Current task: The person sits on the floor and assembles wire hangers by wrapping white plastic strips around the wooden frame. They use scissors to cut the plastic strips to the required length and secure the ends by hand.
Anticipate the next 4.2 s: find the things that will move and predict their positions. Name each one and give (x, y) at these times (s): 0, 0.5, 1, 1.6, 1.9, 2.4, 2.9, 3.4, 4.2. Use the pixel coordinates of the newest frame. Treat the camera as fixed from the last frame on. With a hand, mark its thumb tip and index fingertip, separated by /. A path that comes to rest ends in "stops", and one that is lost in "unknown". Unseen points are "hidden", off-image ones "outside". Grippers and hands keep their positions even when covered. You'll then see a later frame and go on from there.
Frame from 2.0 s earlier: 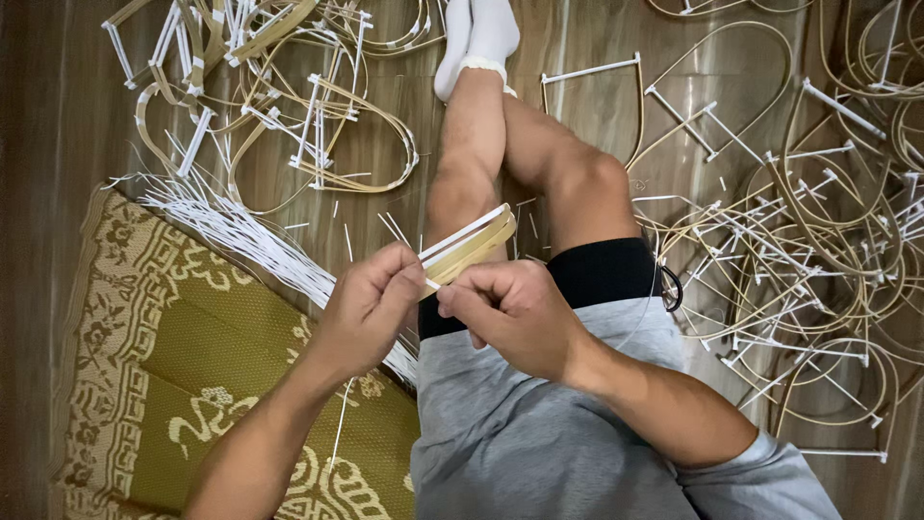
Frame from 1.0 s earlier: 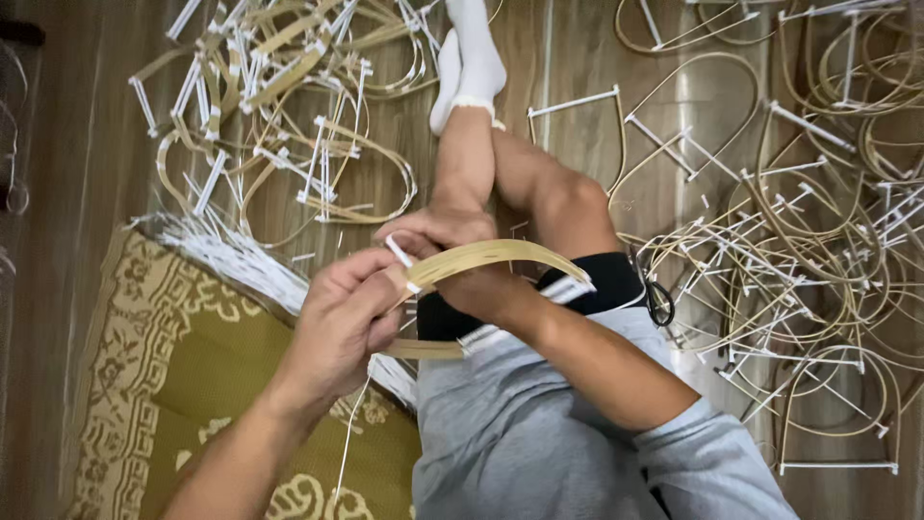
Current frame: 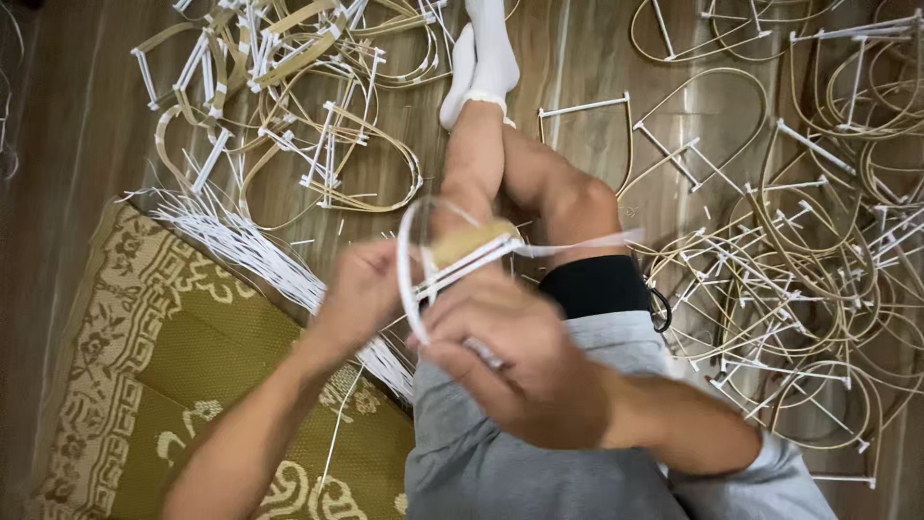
U-shaped wooden frame bundle with white crossbars: (465, 257) (462, 248) (432, 220) (380, 208) (465, 244) (459, 241) (520, 311) (460, 256) (348, 160)
long white plastic strip: (409, 267) (426, 254) (415, 263) (575, 279) (460, 295) (429, 298) (459, 306) (429, 293) (422, 270)
left hand: (417, 261)/(430, 271) (392, 276)/(404, 296) (376, 254)/(383, 270) (325, 230)/(336, 239) (450, 281)/(450, 296) (401, 265)/(403, 296) (437, 329)/(450, 355) (437, 320)/(449, 328) (423, 281)/(410, 290)
right hand: (432, 349)/(438, 349) (445, 329)/(444, 334) (446, 331)/(446, 334) (754, 260)/(776, 238) (463, 310)/(459, 300) (445, 321)/(453, 327) (439, 265)/(438, 267) (443, 301)/(437, 281) (489, 321)/(488, 328)

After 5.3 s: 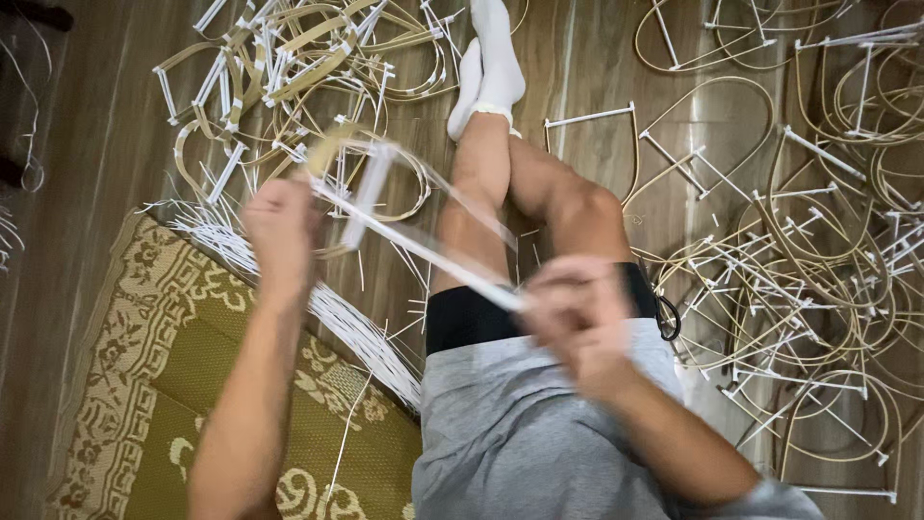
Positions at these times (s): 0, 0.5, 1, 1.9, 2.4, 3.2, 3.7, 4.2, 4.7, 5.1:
U-shaped wooden frame bundle with white crossbars: (349, 181) (461, 226) (476, 261) (396, 249) (367, 191) (465, 237) (334, 198) (470, 272) (484, 285) (488, 288)
long white plastic strip: (426, 253) (467, 294) (479, 306) (444, 277) (507, 274) (485, 249) (472, 258) (458, 289) (445, 258) (450, 274)
left hand: (307, 177)/(309, 203) (427, 263)/(429, 271) (456, 295)/(454, 307) (461, 317)/(443, 298) (454, 300)/(432, 310) (445, 276)/(436, 293) (299, 194)/(298, 214) (452, 305)/(431, 312) (455, 301)/(456, 317) (460, 301)/(470, 321)
right hand: (544, 296)/(553, 266) (551, 337)/(545, 287) (493, 327)/(486, 336) (478, 322)/(466, 285) (518, 333)/(513, 334) (486, 299)/(482, 301) (702, 279)/(740, 261) (476, 322)/(474, 333) (440, 224)/(435, 230) (472, 355)/(459, 324)

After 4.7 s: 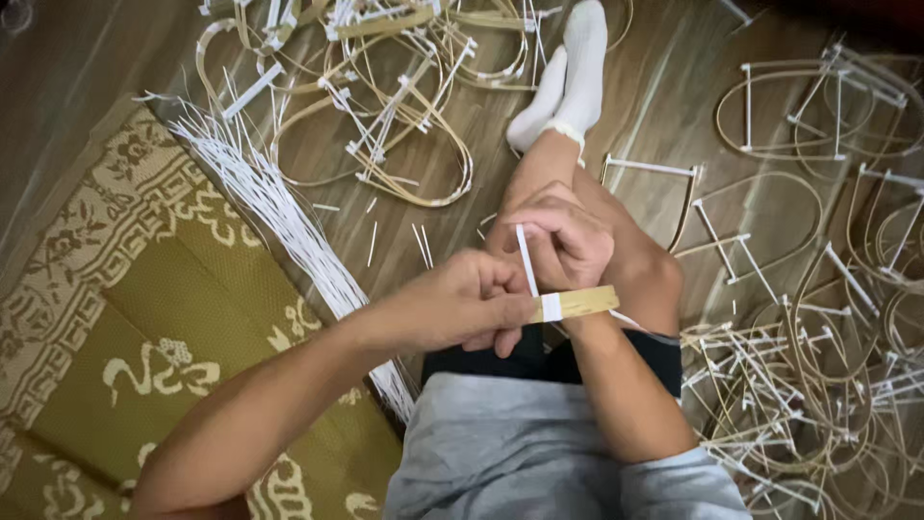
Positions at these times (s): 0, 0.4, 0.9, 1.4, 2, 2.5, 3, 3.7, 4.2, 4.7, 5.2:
U-shaped wooden frame bundle with white crossbars: (570, 305) (571, 309) (564, 305) (574, 303) (526, 265) (566, 279) (581, 305) (577, 306) (529, 283) (544, 275) (557, 272)
long white plastic strip: (528, 264) (533, 282) (593, 264) (586, 349) (522, 329) (538, 314) (535, 340) (539, 279) (544, 214) (577, 238) (611, 233)
left hand: (536, 313)/(529, 328) (539, 314)/(538, 335) (551, 316)/(548, 334) (546, 301)/(529, 319) (514, 220)/(492, 236) (533, 290)/(514, 299) (547, 317)/(539, 333) (543, 313)/(544, 327) (520, 262)/(518, 279) (517, 266)/(522, 274) (557, 282)/(545, 260)
right hand: (527, 227)/(518, 231) (530, 370)/(526, 336) (575, 298)/(561, 289) (542, 357)/(539, 345) outside/(471, 519) (529, 322)/(520, 319) (532, 255)/(519, 253) (603, 327)/(609, 276) (599, 326)/(592, 326) (566, 306)/(557, 309) (572, 296)/(564, 300)

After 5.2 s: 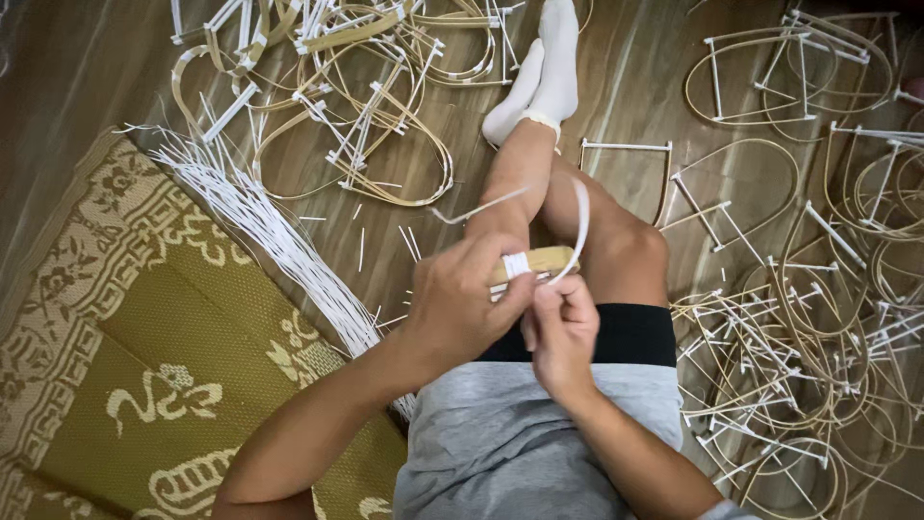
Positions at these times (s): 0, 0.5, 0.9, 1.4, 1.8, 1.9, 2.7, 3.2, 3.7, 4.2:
U-shaped wooden frame bundle with white crossbars: (530, 266) (542, 286) (523, 292) (502, 289) (518, 291) (516, 289) (534, 278) (549, 290) (546, 285) (538, 282)
long white plastic strip: (580, 224) (538, 216) (529, 205) (526, 256) (496, 239) (493, 243) (567, 293) (682, 259) (553, 299) (540, 290)
left hand: (531, 276)/(517, 255) (531, 301)/(523, 273) (532, 302)/(511, 266) (525, 299)/(518, 264) (534, 299)/(524, 274) (534, 301)/(520, 276) (499, 275)/(490, 300) (507, 291)/(499, 313) (504, 286)/(494, 308) (497, 274)/(493, 299)
right hand: (551, 288)/(543, 294) (568, 241)/(566, 240) (528, 265)/(528, 277) (530, 304)/(554, 268) (535, 285)/(535, 256) (535, 288)/(532, 269) (539, 343)/(522, 349) (650, 314)/(631, 315) (517, 358)/(507, 363) (503, 330)/(485, 335)

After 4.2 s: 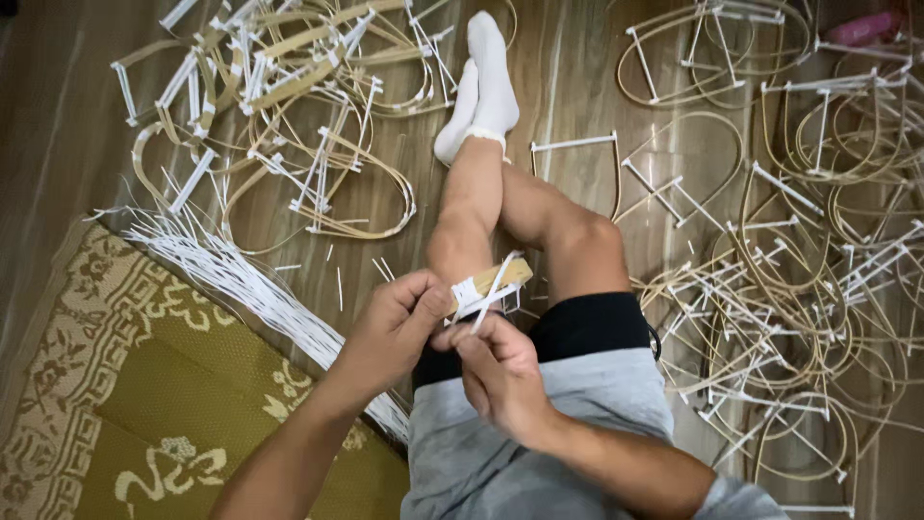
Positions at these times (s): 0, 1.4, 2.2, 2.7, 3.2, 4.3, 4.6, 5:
U-shaped wooden frame bundle with white crossbars: (487, 289) (497, 315) (472, 306) (483, 305) (434, 303) (513, 337) (517, 336) (504, 352)
long white plastic strip: (491, 296) (446, 427) (498, 266) (583, 357) (636, 443) (695, 360) (715, 384) (645, 492)
left hand: (445, 289)/(447, 313) (471, 330)/(463, 306) (458, 316)/(440, 292) (471, 308)/(454, 291) (490, 334)/(477, 324) (501, 342)/(494, 324) (502, 350)/(491, 326) (505, 357)/(494, 336)
right hand: (463, 342)/(447, 349) (457, 279)/(418, 249) (512, 360)/(524, 343) (721, 257)/(720, 236) (515, 355)/(510, 307) (572, 306)/(576, 293) (584, 308)/(599, 294) (522, 334)/(511, 314)

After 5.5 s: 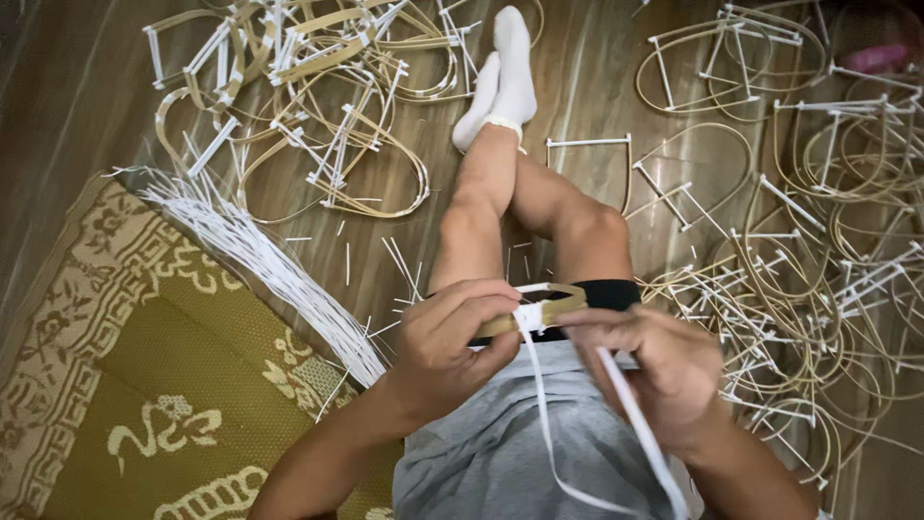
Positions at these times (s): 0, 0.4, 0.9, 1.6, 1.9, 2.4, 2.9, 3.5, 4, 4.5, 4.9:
U-shaped wooden frame bundle with white crossbars: (531, 311) (530, 306) (531, 305) (547, 298) (528, 300) (538, 299) (546, 301) (532, 303) (530, 330) (516, 339) (510, 303)
long white plastic strip: (592, 498) (595, 490) (532, 449) (574, 466) (598, 484) (563, 412) (576, 406) (564, 412) (581, 444) (562, 455) (547, 406)
black scissors: hidden hidden (660, 324) (660, 324) (660, 324) (660, 324) (640, 326) (704, 290) (600, 423) (589, 427) (725, 299)
left hand: (517, 328)/(505, 304) (513, 322)/(507, 300) (509, 323)/(503, 299) (512, 323)/(506, 302) (506, 320)/(506, 296) (502, 322)/(493, 296) (518, 335)/(506, 310) (528, 362)/(520, 345) (539, 402)/(533, 386) (532, 417)/(525, 400) (503, 346)/(499, 331)
right hand: (570, 332)/(587, 336) (558, 328)/(566, 317) (560, 334)/(562, 324) (537, 325)/(542, 307) (567, 302)/(582, 288) (612, 314)/(611, 292) (640, 347)/(645, 348) (684, 301)/(709, 315) (592, 443)/(621, 443) (569, 448)/(600, 448) (695, 302)/(703, 339)

